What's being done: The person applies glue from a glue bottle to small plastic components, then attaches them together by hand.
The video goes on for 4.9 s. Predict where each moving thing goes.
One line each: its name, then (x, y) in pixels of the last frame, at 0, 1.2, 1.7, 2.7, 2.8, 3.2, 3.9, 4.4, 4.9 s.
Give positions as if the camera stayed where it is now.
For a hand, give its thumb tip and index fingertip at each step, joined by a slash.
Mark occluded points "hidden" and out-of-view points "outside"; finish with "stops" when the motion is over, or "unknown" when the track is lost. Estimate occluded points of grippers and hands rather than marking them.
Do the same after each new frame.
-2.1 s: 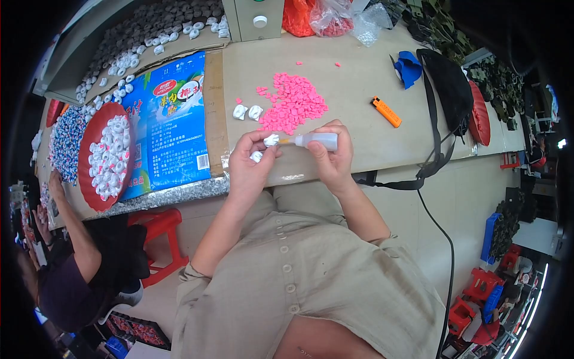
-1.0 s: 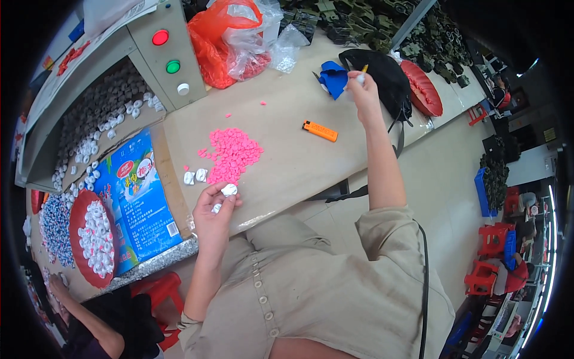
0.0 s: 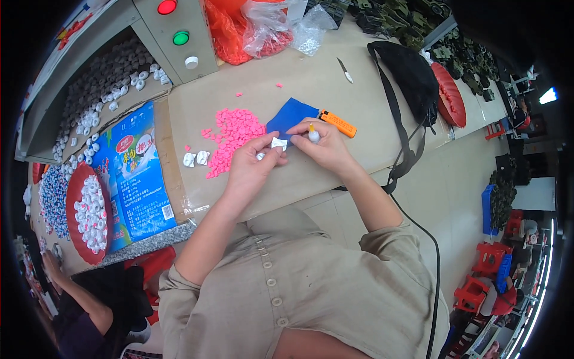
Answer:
glue bottle with yellow nozzle: (314, 136) (351, 106) (270, 169) (266, 162) (268, 164) (262, 168) (258, 170) stops
blue cloth: (291, 118) (309, 99) (290, 127) stops
small white plastic component: (279, 144) (266, 141) (212, 179) (225, 179) (227, 179) (232, 182) (228, 180) (221, 182) hidden
small white plastic component: (260, 156) (250, 165) hidden (210, 198) (213, 198) (218, 200) (215, 196) (207, 198) (210, 193)
tiny pink plastic piece: hidden hidden hidden (241, 172) (241, 173) (237, 182) (232, 180) (225, 181) hidden
left hand: (280, 149)/(279, 136) (256, 142)/(263, 134) (213, 189)/(211, 171) (227, 188)/(224, 169) (230, 187)/(226, 169) (236, 190)/(233, 170) (231, 185)/(232, 173) (222, 184)/(223, 174) (125, 181)/(121, 166)
right hand: (295, 143)/(291, 137) (332, 98)/(332, 95) (257, 170)/(258, 164) (244, 172)/(243, 168) (245, 174)/(244, 171) (240, 182)/(243, 175) (238, 179)/(240, 175) (236, 181)/(236, 176) (252, 170)/(247, 156)

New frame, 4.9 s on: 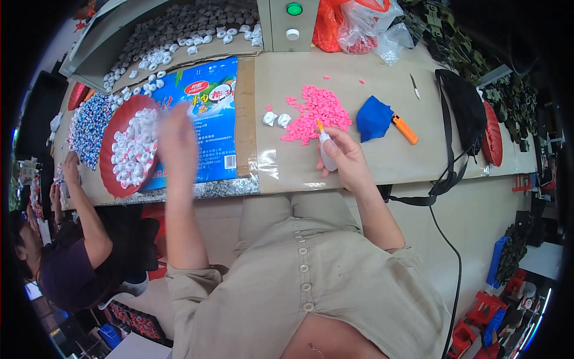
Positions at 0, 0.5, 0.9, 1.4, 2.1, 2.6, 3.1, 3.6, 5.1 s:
glue bottle with yellow nozzle: (327, 150) (346, 136) (340, 149) (337, 152) (336, 152) (337, 152) (335, 152) (352, 140) (328, 149)
small white plastic component: (270, 118) (275, 142) (294, 146) (293, 147) (294, 148) (292, 148) (292, 147) (292, 146) (296, 150)
left hand: (189, 122)/(190, 105) (282, 152)/(279, 133) (298, 155)/(294, 139) (297, 156)/(292, 142) (299, 156)/(294, 143) (298, 155)/(293, 142) (297, 157)/(292, 142) (296, 157)/(292, 142) (297, 160)/(299, 142)
right hand: (326, 146)/(321, 133) (350, 137)/(349, 126) (336, 152)/(344, 141) (329, 156)/(339, 147) (326, 157)/(339, 147) (328, 155)/(339, 147) (326, 156)/(338, 147) (350, 142)/(353, 135) (306, 152)/(305, 149)

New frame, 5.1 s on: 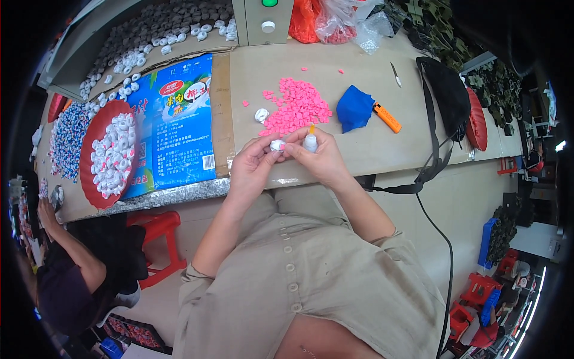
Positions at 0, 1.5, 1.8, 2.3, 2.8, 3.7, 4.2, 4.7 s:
glue bottle with yellow nozzle: (310, 142) (311, 137) (321, 124) (324, 123) (313, 140) stops
small white plastic component: hidden hidden hidden (241, 136) (245, 156) stops
small white plastic component: (261, 115) (262, 116) (259, 122) (255, 125) (265, 138) stops
left hand: (278, 155)/(280, 136) (258, 117)/(263, 102) (255, 128)/(263, 114) (250, 136)/(255, 119) (268, 145)/(267, 131) stops
right hand: (288, 146)/(286, 143) (316, 129)/(308, 123) (325, 124)/(319, 115) (326, 122)/(324, 115) (310, 143)/(317, 131) (305, 147)/(316, 135) stops

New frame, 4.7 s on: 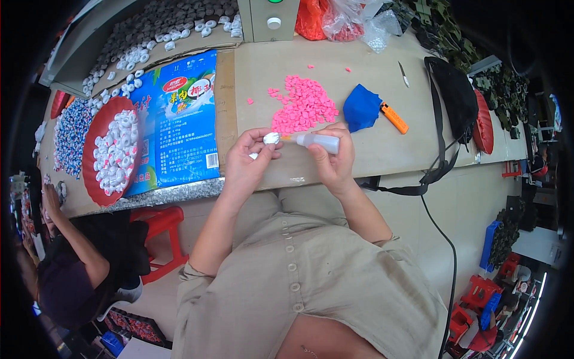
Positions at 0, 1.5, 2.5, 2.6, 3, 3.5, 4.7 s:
glue bottle with yellow nozzle: (319, 143) (297, 135) (315, 138) (315, 137) (312, 140) (310, 143) (348, 133)
small white plastic component: (253, 155) (240, 154) (263, 159) (263, 159) (262, 158) (265, 157) hidden
small white plastic component: (271, 138) (260, 134) (283, 144) (283, 144) (280, 143) (283, 145) hidden
left hand: (274, 145)/(273, 132) (264, 142)/(261, 128) (286, 151)/(289, 138) (286, 151)/(289, 138) (284, 148)/(287, 136) (283, 146)/(288, 138) (99, 106)/(96, 113)
right hand: (309, 146)/(323, 135) (290, 139)/(293, 132) (294, 142)/(296, 140) (293, 142)/(294, 139) (291, 143)/(292, 140) (291, 145)/(291, 141) (331, 138)/(333, 136)

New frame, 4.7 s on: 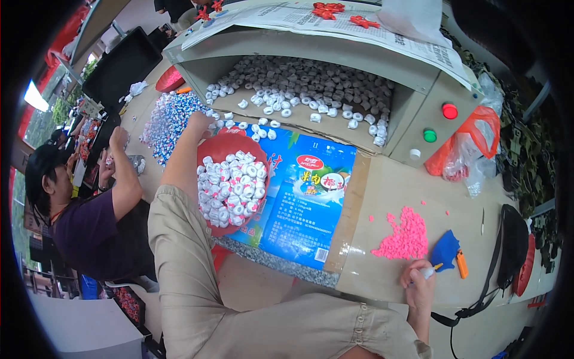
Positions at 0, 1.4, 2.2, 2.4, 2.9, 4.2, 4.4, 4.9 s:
glue bottle with yellow nozzle: (428, 272) (429, 267) (426, 268) (425, 267) (425, 269) (422, 269) (422, 269) (418, 267)
bunch of white plastic components: (247, 127) (249, 131) (259, 130) (268, 136) (317, 152) (374, 184) (382, 194) (383, 206)
left hand: (216, 119)/(210, 123) (225, 117)/(221, 121) (256, 120)/(248, 127) (263, 124)/(255, 130) (321, 154)/(307, 149) (377, 162)/(361, 151) (386, 173)/(372, 160) (326, 174)/(326, 171)
right hand: (414, 272)/(416, 270) (424, 270)/(419, 266) (422, 271)/(415, 268) (421, 270)/(414, 268) (418, 272)/(413, 269) (411, 272)/(410, 268) (411, 270)/(410, 266) (407, 266)/(404, 262)

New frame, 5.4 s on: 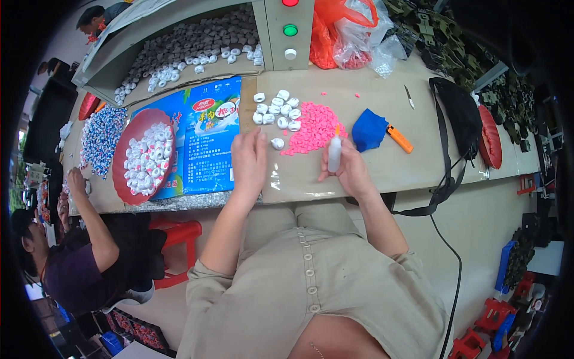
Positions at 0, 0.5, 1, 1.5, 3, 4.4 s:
glue bottle with yellow nozzle: (335, 153) (332, 148) (340, 140) (333, 152) (330, 158) (329, 160)
small white plastic component: (277, 144) (279, 137) (284, 153) stops
left hand: (266, 139)/(258, 128) (284, 143)/(278, 128) (290, 162)/(288, 145) (292, 165)/(290, 149) stops
right hand: (344, 143)/(329, 146) (334, 149)/(329, 138) (341, 143)/(345, 134) (332, 154)/(335, 144) (323, 162)/(333, 152) (320, 164)/(333, 154)

